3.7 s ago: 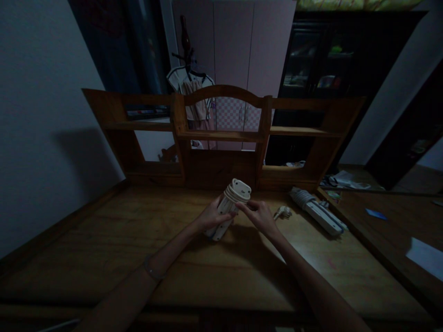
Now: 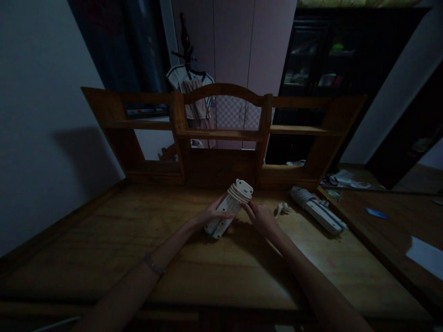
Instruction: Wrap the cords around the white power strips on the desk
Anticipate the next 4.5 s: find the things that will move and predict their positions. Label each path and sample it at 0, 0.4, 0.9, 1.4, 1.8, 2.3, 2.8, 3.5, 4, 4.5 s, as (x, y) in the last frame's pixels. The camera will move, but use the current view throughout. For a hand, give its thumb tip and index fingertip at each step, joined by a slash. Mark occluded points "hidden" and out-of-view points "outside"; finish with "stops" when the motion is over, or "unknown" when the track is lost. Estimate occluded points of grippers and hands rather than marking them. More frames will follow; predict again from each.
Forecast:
white power strip with cream cord: (228, 209) (229, 209) (229, 210) (229, 209) (229, 209) (229, 209) (228, 209) (225, 208) (217, 198) (220, 194)
left hand: (233, 215)/(235, 195) (234, 212)/(235, 195) (235, 214)/(235, 197) (235, 218)/(234, 200) (235, 218)/(234, 199) (235, 217)/(234, 199) (235, 217)/(234, 199) (231, 212)/(232, 207) (225, 198)/(221, 192) (224, 203)/(217, 182)
right hand: (242, 205)/(244, 208) (242, 205)/(245, 209) (242, 205)/(245, 209) (242, 205)/(245, 210) (242, 204)/(246, 210) (242, 204)/(246, 211) (242, 205)/(246, 210) (243, 205)/(247, 210) (259, 199)/(258, 201) (249, 207)/(242, 204)

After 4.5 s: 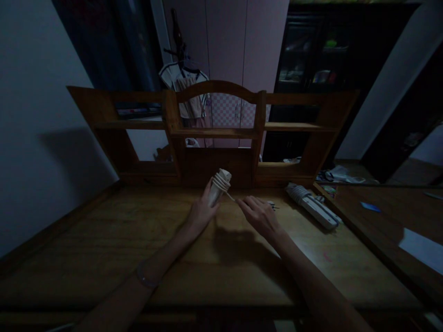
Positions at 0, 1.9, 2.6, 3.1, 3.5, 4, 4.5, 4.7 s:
white power strip with cream cord: (215, 193) (238, 225) (240, 229) (240, 229) (236, 216) (233, 211) stops
right hand: (245, 205)/(238, 202) (249, 206)/(239, 199) (249, 212)/(239, 201) (267, 201)/(253, 180) (256, 195)/(248, 199) (240, 220)/(244, 199) (238, 220)/(243, 193) (238, 218)/(242, 196)

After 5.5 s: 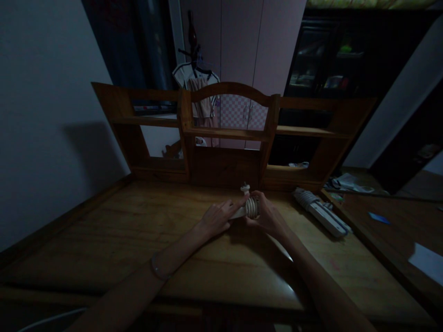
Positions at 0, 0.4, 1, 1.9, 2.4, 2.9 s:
white power strip with cream cord: (239, 212) (239, 212) (237, 208) (236, 205) (234, 199) (227, 201)
left hand: (230, 218)/(245, 198) (230, 219)/(246, 199) (229, 217)/(243, 194) (227, 215)/(239, 191) (236, 209)/(233, 183) (232, 202)/(237, 206)
right hand: (247, 217)/(250, 196) (248, 219)/(251, 190) (243, 213)/(259, 185) (241, 209)/(259, 184) (249, 203)/(263, 180) (257, 199)/(264, 181)

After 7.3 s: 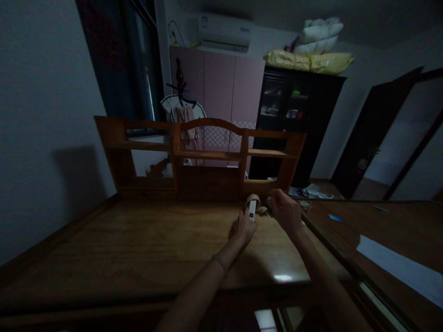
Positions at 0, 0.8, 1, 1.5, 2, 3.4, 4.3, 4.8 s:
left hand: (256, 223)/(250, 211) (269, 216)/(263, 205) (267, 219)/(262, 207) (264, 224)/(260, 205) (268, 222)/(262, 205) (266, 216)/(261, 203) (255, 226)/(253, 209) (262, 219)/(262, 209)
right hand: (274, 199)/(271, 195) (265, 216)/(261, 210) (264, 215)/(261, 212) (266, 218)/(261, 211) (266, 217)/(262, 208) (268, 209)/(264, 203) (263, 209)/(259, 206) (265, 211)/(261, 211)

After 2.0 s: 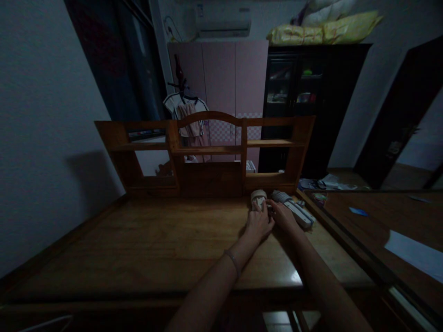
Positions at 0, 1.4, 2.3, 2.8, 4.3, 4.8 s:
left hand: (272, 218)/(265, 200) (269, 212)/(263, 198) (257, 222)/(255, 205) (265, 215)/(265, 204) (267, 223)/(262, 206) (272, 221)/(264, 207)
right hand: (270, 212)/(267, 203) (271, 203)/(267, 198) (266, 204)/(263, 201) (269, 207)/(265, 206) (267, 214)/(261, 205) (271, 213)/(265, 205)

